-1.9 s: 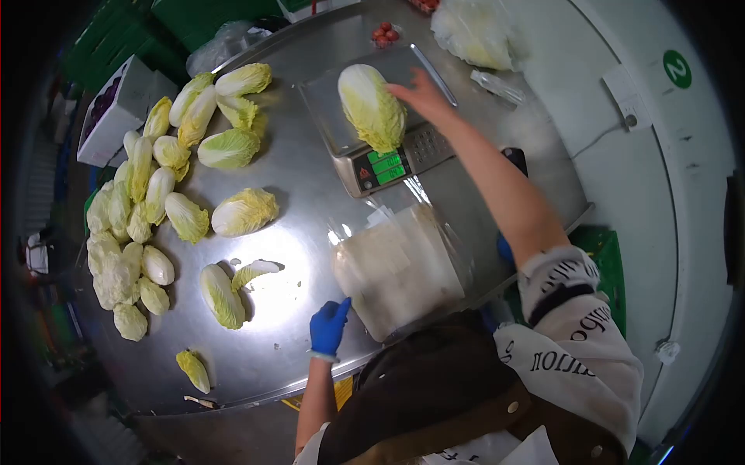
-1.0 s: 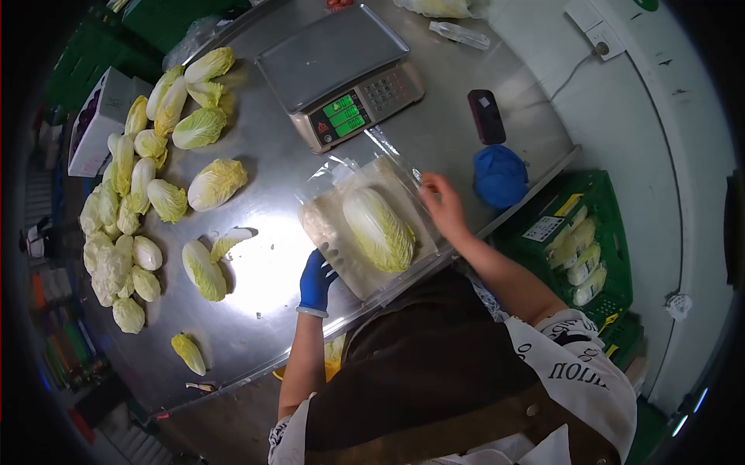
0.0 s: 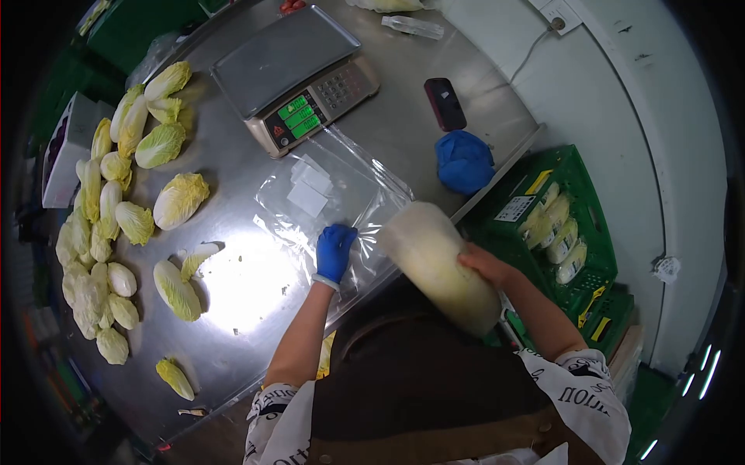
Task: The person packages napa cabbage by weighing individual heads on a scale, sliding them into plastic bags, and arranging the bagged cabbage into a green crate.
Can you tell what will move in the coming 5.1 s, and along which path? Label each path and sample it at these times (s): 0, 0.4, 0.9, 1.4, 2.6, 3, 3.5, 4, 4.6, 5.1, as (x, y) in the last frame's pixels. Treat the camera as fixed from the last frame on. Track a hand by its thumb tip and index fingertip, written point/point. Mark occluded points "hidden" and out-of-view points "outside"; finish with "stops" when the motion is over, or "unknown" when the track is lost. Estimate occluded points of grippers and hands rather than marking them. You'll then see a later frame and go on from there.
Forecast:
large pale green napa cabbage: (448, 273) (431, 278) (408, 267) (373, 267) (330, 278) (316, 294) (312, 282) (343, 305) stops
translucent plastic wrapping sheet: (440, 267) (420, 273) (398, 254) (364, 251) (346, 280) (424, 183) (356, 129) stops
clear plastic bag: (332, 209) (336, 200) (332, 184) (325, 183) (312, 262) (310, 294) (313, 282) (352, 311) (357, 308) (358, 313)
left hand: (354, 238)/(354, 233) (353, 243)/(355, 237) (399, 220)/(401, 212) (322, 218)/(298, 197) (286, 293)/(305, 316) (271, 303)/(298, 324) (260, 312)/(297, 322) (340, 354)/(352, 343) (334, 358)/(341, 348) (358, 369)/(365, 364)
right hand: (455, 255)/(443, 243) (432, 265)/(421, 245) (407, 227)/(400, 214) (382, 246)/(382, 212) (359, 278)/(352, 253) (488, 388)/(490, 373) (335, 270)/(333, 258) (421, 354)/(418, 343) (424, 364)/(422, 365) (388, 384)/(386, 381)

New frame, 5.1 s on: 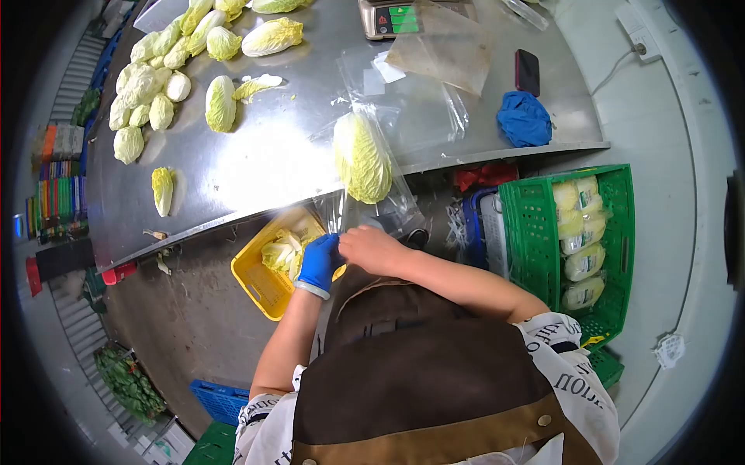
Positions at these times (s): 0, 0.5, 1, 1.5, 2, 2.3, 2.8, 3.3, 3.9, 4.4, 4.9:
large pale green napa cabbage: (362, 157) (361, 158) (358, 159) (366, 174) (364, 172) (362, 144) (501, 143) (596, 326) (582, 317) hidden hidden
translucent plastic wrapping sheet: (442, 49) (442, 49) (442, 49) (442, 49) (442, 49) (442, 49) (442, 49) (442, 49) (442, 49) (440, 55) (375, 100)
clear plastic bag: (367, 177) (364, 173) (362, 175) (364, 174) (364, 172) (361, 142) (506, 144) (593, 325) (581, 317) hidden hidden
left hand: (332, 236)/(342, 236) (328, 236)/(336, 237) (316, 238)/(314, 224) (317, 204)/(328, 207) (339, 198)/(342, 198) (325, 157)/(324, 149) (521, 155)/(517, 129) (568, 235)/(569, 232) (464, 174)/(456, 164) (396, 150)/(384, 122) (232, 96)/(196, 95)
right hand: (351, 262)/(351, 256) (344, 253)/(344, 251) (473, 269)/(465, 257) (404, 183)/(402, 194) (390, 186)/(392, 167) (363, 167)/(363, 139) (585, 188)/(572, 166) (597, 322)/(604, 338) (603, 300)/(613, 297) (471, 105)/(472, 86) (340, 126)/(348, 98)

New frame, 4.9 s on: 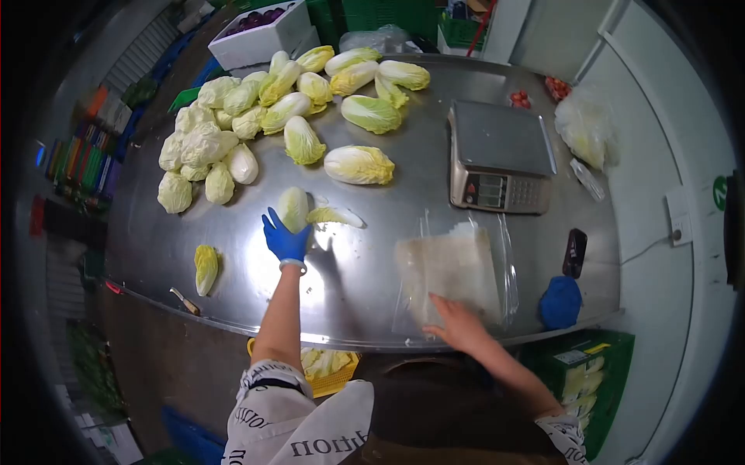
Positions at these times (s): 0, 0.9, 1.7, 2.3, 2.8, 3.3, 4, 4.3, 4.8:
slim yellow-green napa cabbage: (293, 212) (508, 137) (506, 140) (506, 140) (534, 213) (534, 247) stops
white and yellow napa cabbage: (242, 163) (240, 158) (298, 204) (553, 196) (582, 206) (523, 149) (518, 148) (489, 190) (447, 283)
left hand: (311, 228)/(272, 211) (261, 157)/(235, 159) (269, 219)/(288, 211) (500, 151)/(480, 124) (542, 220)/(535, 192) (516, 250)/(515, 229) (447, 213)/(448, 204) (484, 192)/(472, 177) (399, 280)/(400, 280)
right hand: (427, 327)/(437, 297) (498, 146)/(519, 132) (383, 234)/(360, 216) (570, 215)/(556, 198) (596, 226)/(587, 208) (519, 164)/(535, 138) (511, 157)/(521, 126) (496, 207)/(508, 159) (449, 290)/(471, 258)

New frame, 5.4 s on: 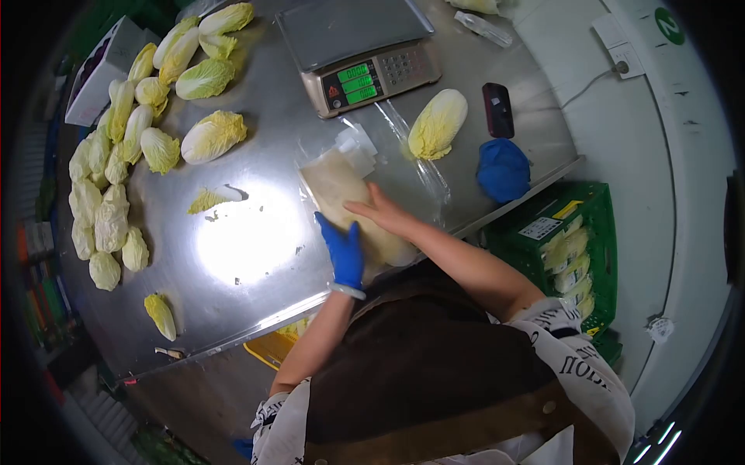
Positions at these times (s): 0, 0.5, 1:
translucent plastic wrapping sheet: (353, 207) (467, 256) (440, 262)
white and yellow napa cabbage: (367, 227) (478, 271) (448, 272)
clear plastic bag: (390, 174) (370, 189) (403, 189)
left hand: (356, 225)/(321, 211) (379, 217)/(379, 214) (415, 215)/(417, 209)
right hand: (350, 208)/(364, 184) (483, 246)/(467, 235) (439, 237)/(431, 234)

